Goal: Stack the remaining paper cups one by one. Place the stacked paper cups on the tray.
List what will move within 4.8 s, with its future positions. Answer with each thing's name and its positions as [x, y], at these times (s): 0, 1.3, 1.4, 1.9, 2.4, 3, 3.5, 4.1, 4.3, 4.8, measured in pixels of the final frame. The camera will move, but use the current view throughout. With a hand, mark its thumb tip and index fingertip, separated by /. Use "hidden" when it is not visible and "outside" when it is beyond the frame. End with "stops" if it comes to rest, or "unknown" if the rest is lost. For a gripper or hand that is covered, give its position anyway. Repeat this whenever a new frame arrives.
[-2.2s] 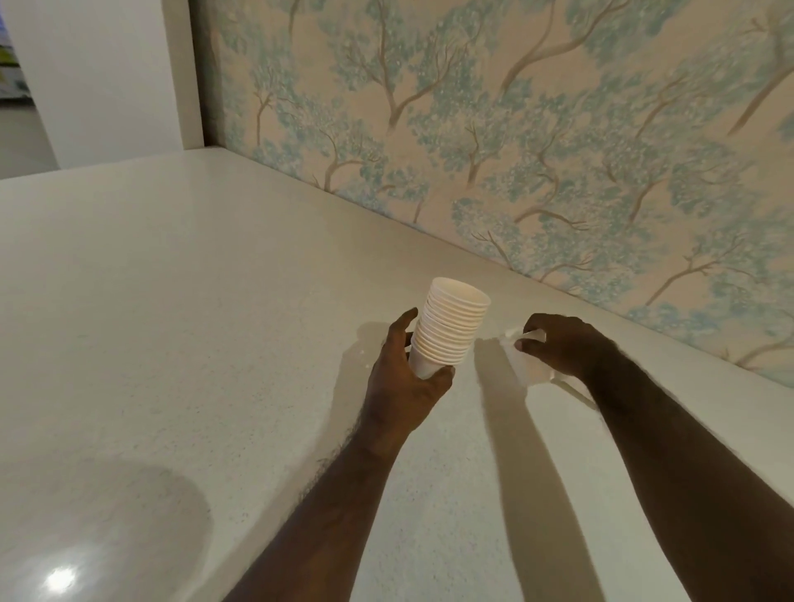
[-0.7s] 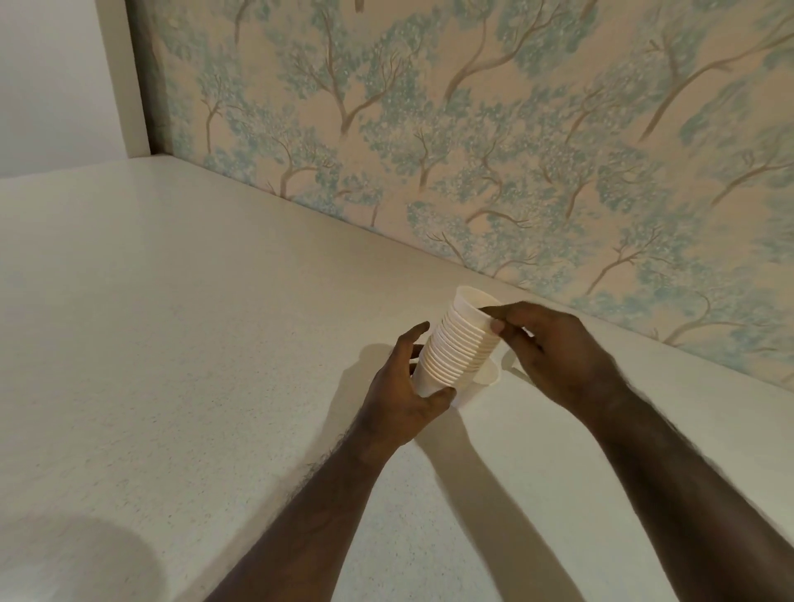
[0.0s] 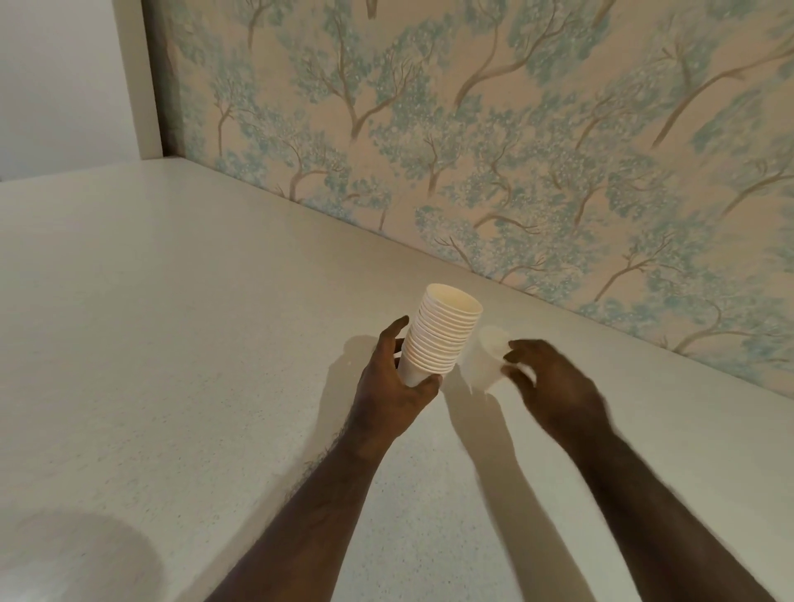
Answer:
stack of white paper cups: [438, 335] [451, 335] [454, 337] [448, 339] [492, 356] [698, 502] outside outside outside outside
white paper cup: hidden [545, 363] [545, 363] [526, 322] [532, 312] hidden hidden hidden hidden hidden
left hand: [444, 375]/[405, 317] [452, 376]/[416, 320] [452, 381]/[416, 323] [446, 381]/[411, 324] [486, 405]/[458, 334] [745, 577]/[691, 455] outside outside outside outside
right hand: [508, 369]/[507, 356] [544, 378]/[546, 330] [543, 379]/[550, 331] [541, 322]/[550, 323] [553, 329]/[556, 324] [763, 536]/outside outside outside outside outside

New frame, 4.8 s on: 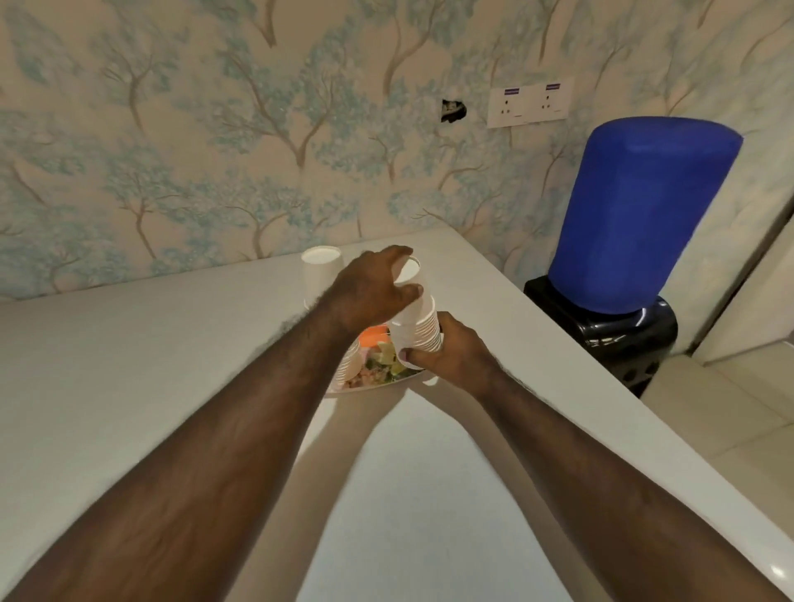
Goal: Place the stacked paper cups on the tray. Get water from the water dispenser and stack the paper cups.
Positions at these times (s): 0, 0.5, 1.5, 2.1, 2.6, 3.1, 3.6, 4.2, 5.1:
stack of white paper cups: [414, 317] [393, 325] stops
white paper cup: hidden hidden hidden [595, 417] [595, 417] [595, 417] [595, 417] [598, 416] [710, 386]
white paper cup: hidden hidden hidden [614, 413] [614, 413] [614, 413] [614, 413] [612, 413] [747, 368]
left hand: [421, 287]/[409, 248] [405, 288]/[394, 254] [570, 337]/[560, 290] [672, 357]/[634, 310] [715, 375]/[686, 326] [687, 411]/[656, 378] [629, 429]/[605, 404] [600, 427]/[594, 423] [722, 399]/[701, 388]
right hand: [403, 356]/[421, 325] [378, 363]/[401, 332] [598, 351]/[611, 316] [714, 364]/[715, 328] [735, 395]/[730, 368] [691, 402]/[691, 377] [646, 419]/[638, 394] [613, 417]/[609, 399] [756, 373]/[755, 354]

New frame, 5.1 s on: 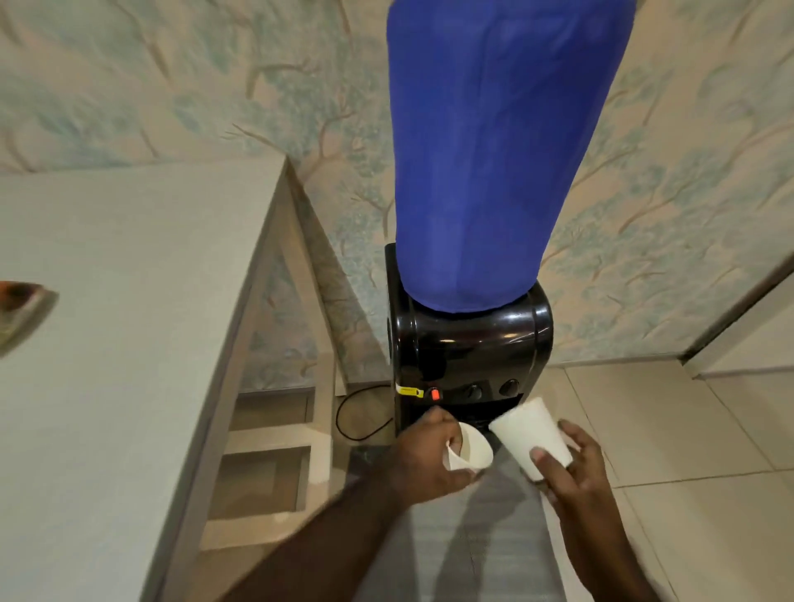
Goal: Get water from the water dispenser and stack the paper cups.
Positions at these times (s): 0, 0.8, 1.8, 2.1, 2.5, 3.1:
white paper cup: [468, 451] [54, 392] outside outside outside outside
white paper cup: [531, 438] [33, 317] outside hidden hidden hidden
left hand: [473, 474]/[456, 449] [90, 404]/[14, 269] outside outside outside outside
right hand: [533, 451]/[559, 419] [29, 372]/[72, 235] outside outside outside outside

